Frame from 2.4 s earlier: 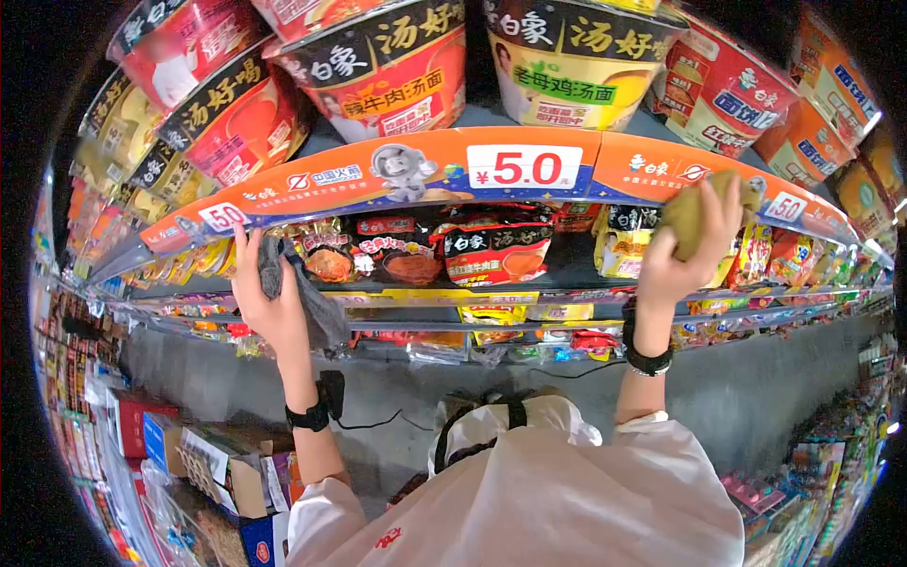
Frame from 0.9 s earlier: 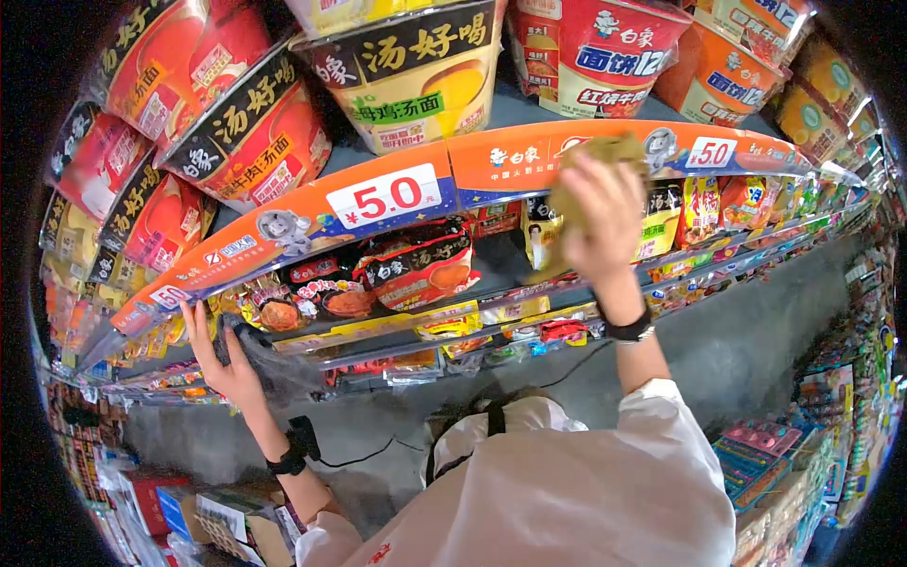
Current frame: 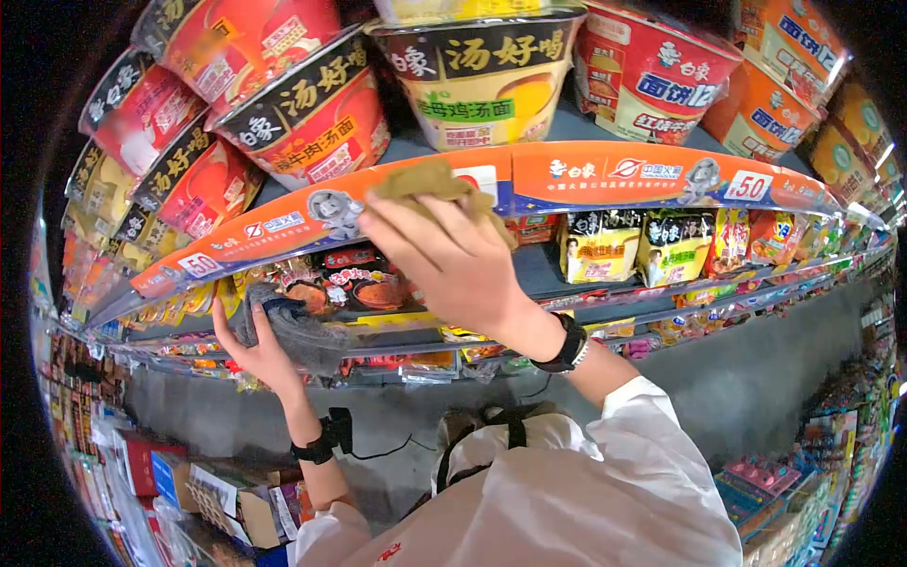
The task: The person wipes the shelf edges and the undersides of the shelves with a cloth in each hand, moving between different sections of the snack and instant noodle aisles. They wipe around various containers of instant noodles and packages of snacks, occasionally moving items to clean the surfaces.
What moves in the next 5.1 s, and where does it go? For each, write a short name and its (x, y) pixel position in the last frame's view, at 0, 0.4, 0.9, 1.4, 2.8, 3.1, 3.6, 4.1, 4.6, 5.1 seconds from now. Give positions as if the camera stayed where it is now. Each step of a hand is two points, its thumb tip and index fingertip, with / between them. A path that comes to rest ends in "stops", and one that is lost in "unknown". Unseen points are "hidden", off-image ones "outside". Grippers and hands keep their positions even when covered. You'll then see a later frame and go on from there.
olive green cloth: (432, 191) (568, 195) (580, 210) (538, 237) (240, 257) (244, 267) (248, 269) (97, 275) (125, 263) (109, 267)
gray cloth: (291, 326) (251, 354) (220, 261) (235, 268) (244, 385) (233, 401) (227, 403) (233, 401) (197, 366) (218, 397)
left hand: (251, 307)/(218, 299) (202, 353)/(197, 346) (247, 271)/(230, 254) (261, 281)/(246, 271) (238, 374)/(235, 363) (228, 394)/(225, 384) (218, 396)/(216, 388) (229, 394)/(227, 384) (193, 359)/(189, 346) (213, 388)/(211, 378)
right hand: (416, 255)/(383, 215) (557, 227)/(528, 198) (581, 234)/(561, 192) (561, 226)/(556, 189) (239, 223)/(210, 149) (229, 218)/(212, 152) (225, 208)/(217, 143) (108, 277)/(76, 260) (127, 248)/(100, 231) (116, 271)/(101, 261)

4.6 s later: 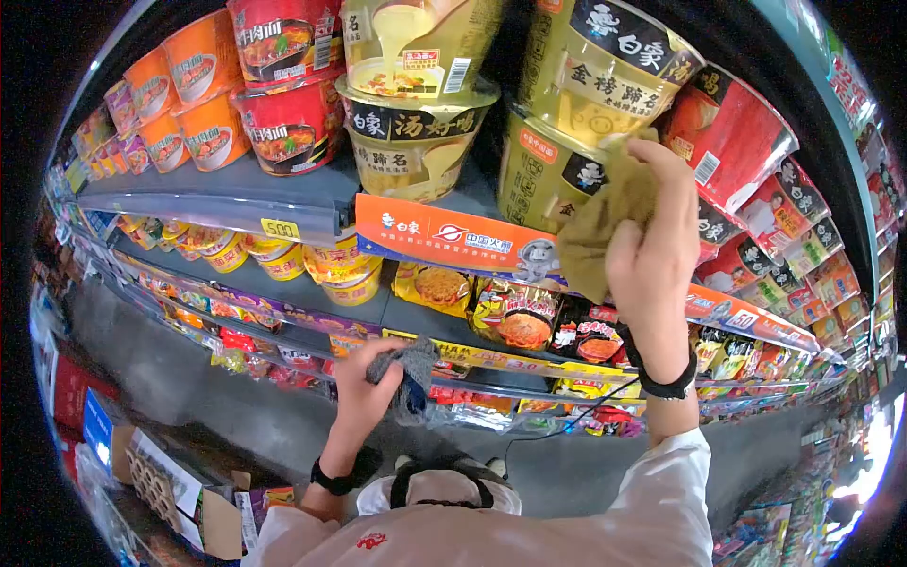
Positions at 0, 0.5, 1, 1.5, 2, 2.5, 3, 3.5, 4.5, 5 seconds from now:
olive green cloth: (607, 220) (496, 163) (599, 221) (482, 244) (539, 288) (414, 234) (525, 282) (510, 274) (524, 379) (459, 364)
gray cloth: (408, 377) (379, 417) (374, 422) (346, 436) (358, 429) (334, 431) (350, 426) (335, 436) (356, 433) (390, 343)
left hand: (395, 363)/(397, 343) (370, 403)/(370, 389) (364, 410)/(363, 397) (334, 423)/(331, 411) (345, 417)/(344, 406) (320, 421)/(319, 414) (337, 413)/(335, 404) (320, 428)/(319, 418) (341, 427)/(338, 414) (448, 333)/(450, 323)
right hand: (645, 217)/(638, 147) (504, 186)/(487, 134) (634, 223)/(655, 144) (453, 276)/(435, 234) (543, 300)/(541, 261) (392, 261)/(372, 223) (534, 288)/(537, 243) (509, 287)/(498, 244) (554, 375)/(551, 338) (482, 364)/(474, 334)

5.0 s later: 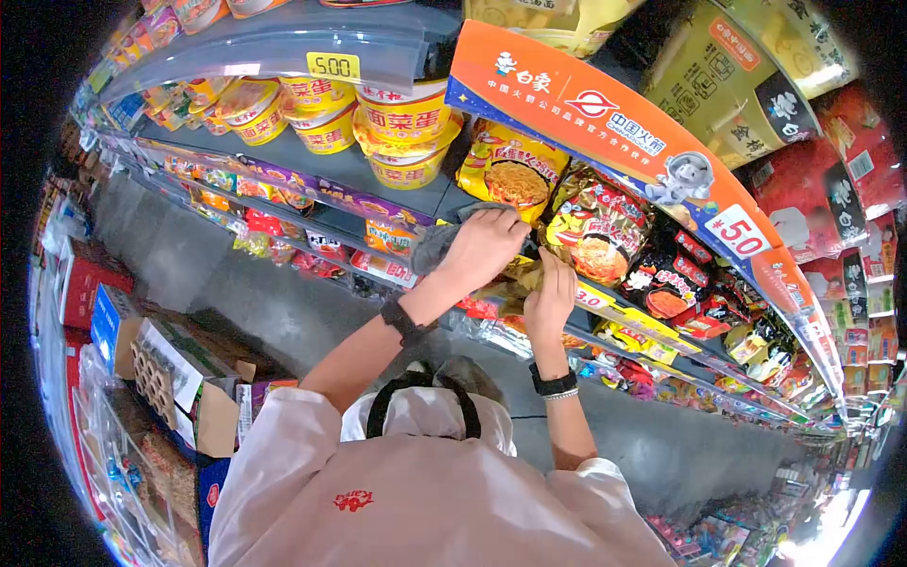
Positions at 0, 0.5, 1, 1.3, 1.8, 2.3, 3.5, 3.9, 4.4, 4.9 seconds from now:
olive green cloth: (519, 281) (522, 288) (525, 282) (523, 289) (517, 293) (522, 297) (544, 288) (545, 288) (540, 284) (536, 280)
gray cloth: (442, 241) (439, 263) (536, 242) (442, 252) (510, 233) (406, 320) (344, 213) (403, 226) (368, 206) (284, 182)
left hand: (514, 242)/(520, 231) (483, 211)/(474, 203) (541, 240)/(530, 234) (484, 198)/(466, 194) (506, 227)/(500, 214) (378, 293)/(396, 287) (338, 213)/(322, 215) (404, 230)/(381, 225) (364, 206)/(345, 200) (275, 179)/(262, 180)
right hand: (544, 287)/(545, 250) (543, 286)/(541, 256) (542, 286)/(544, 257) (542, 287)/(541, 258) (539, 285)/(540, 256) (550, 298)/(556, 263) (565, 281)/(573, 264) (564, 288)/(570, 268) (561, 284)/(569, 267) (552, 276)/(575, 265)

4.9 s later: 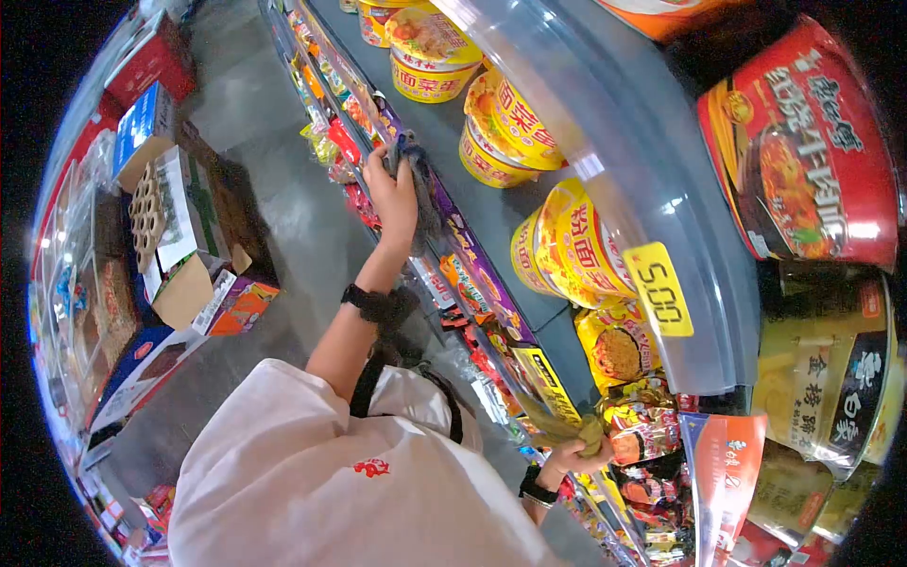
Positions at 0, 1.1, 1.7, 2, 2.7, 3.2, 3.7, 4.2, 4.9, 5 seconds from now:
olive green cloth: (570, 430) (569, 424) (572, 425) (569, 424) (571, 428) (575, 427) (566, 422) (562, 421) (415, 146) (403, 156)
gray cloth: (412, 170) (457, 246) (446, 209) (439, 175) (438, 213) (436, 183) (389, 141) (383, 133) (384, 141) (383, 141)
left hand: (405, 158)/(388, 147) (443, 271)/(469, 253) (430, 223)/(454, 190) (490, 237)/(512, 225) (467, 201)/(468, 191) (506, 241)/(500, 231) (408, 114)/(420, 96) (389, 126)/(395, 113) (392, 142)/(398, 115) (391, 142)/(396, 116)
right hand: (585, 440)/(604, 438) (595, 434)/(611, 437) (593, 434)/(610, 438) (593, 434)/(611, 439) (590, 436)/(607, 444) (589, 434)/(609, 442) (589, 431)/(608, 442) (591, 436)/(606, 444) (431, 161)/(432, 131) (421, 126)/(420, 116)

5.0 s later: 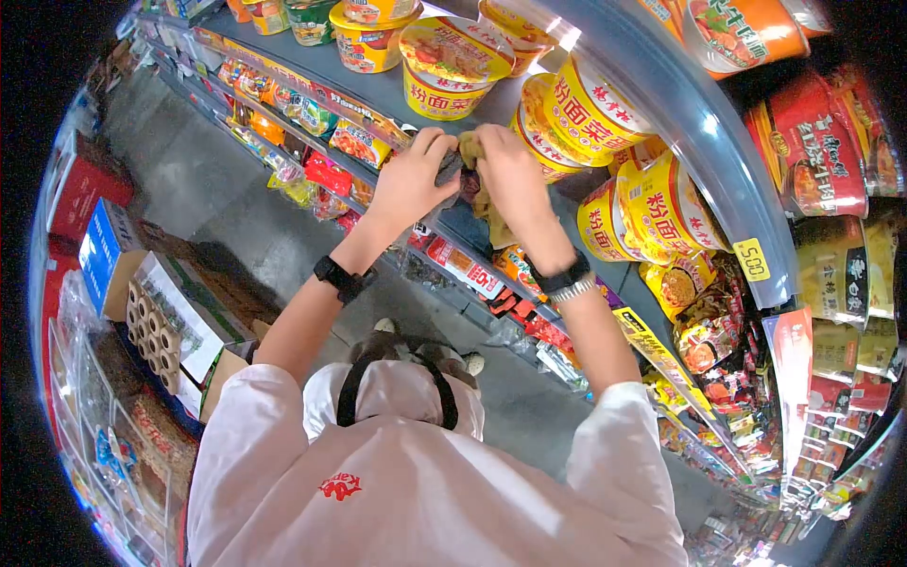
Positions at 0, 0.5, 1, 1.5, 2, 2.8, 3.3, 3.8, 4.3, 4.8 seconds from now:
olive green cloth: (482, 184) (487, 191) (476, 182) (484, 190) (508, 206) (592, 329) (672, 336) (636, 316) (634, 317) (605, 275)
gray cloth: (448, 173) (448, 165) (449, 165) (452, 167) (451, 165) (457, 186) (573, 308) (576, 352) (507, 347) (498, 348)
left hand: (456, 172)/(454, 146) (455, 176)/(451, 145) (455, 176)/(451, 146) (455, 176)/(453, 146) (457, 173)/(455, 145) (461, 165)/(463, 144) (573, 286)/(578, 264) (581, 349)/(583, 330) (510, 344)/(504, 328) (501, 346)/(497, 329)
right hand: (489, 151)/(485, 141) (488, 161)/(488, 154) (474, 120)/(479, 116) (500, 176)/(494, 171) (540, 196)/(536, 193) (626, 325)/(627, 306) (690, 335)/(690, 317) (644, 311)/(645, 294) (643, 314)/(644, 298) (605, 283)/(604, 268)

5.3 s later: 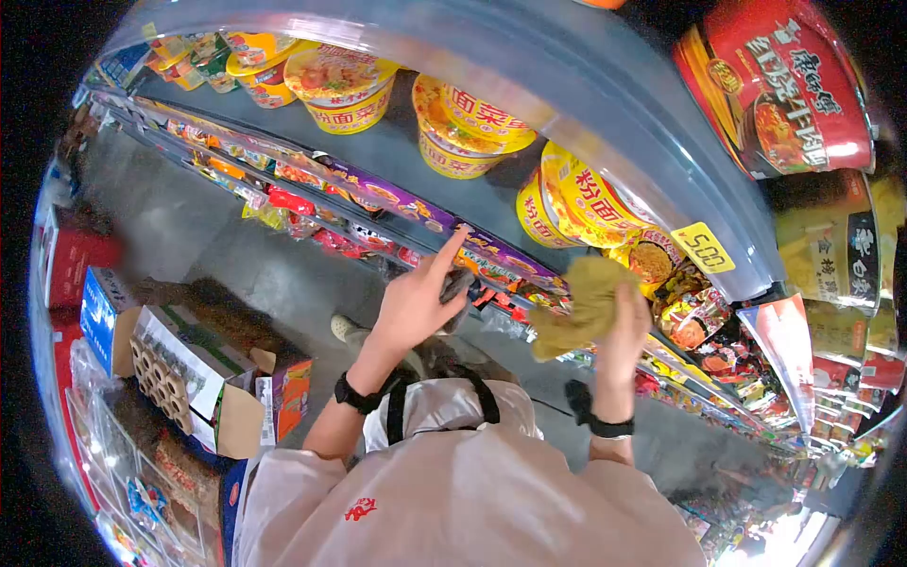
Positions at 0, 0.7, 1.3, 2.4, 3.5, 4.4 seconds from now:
olive green cloth: (584, 305) (496, 258) (601, 306) (578, 289) (576, 286) (426, 323)
gray cloth: (455, 291) (473, 260) (471, 273) (471, 272) (470, 271) (315, 181)
left hand: (461, 292)/(459, 230) (480, 274)/(479, 225) (477, 272)/(479, 224) (476, 272)/(475, 226) (473, 273)/(472, 226) (308, 173)/(295, 171)
right hand: (622, 287)/(612, 273) (500, 260)/(510, 243) (658, 296)/(649, 287) (589, 299)/(585, 271) (591, 287)/(589, 263) (451, 317)/(437, 296)

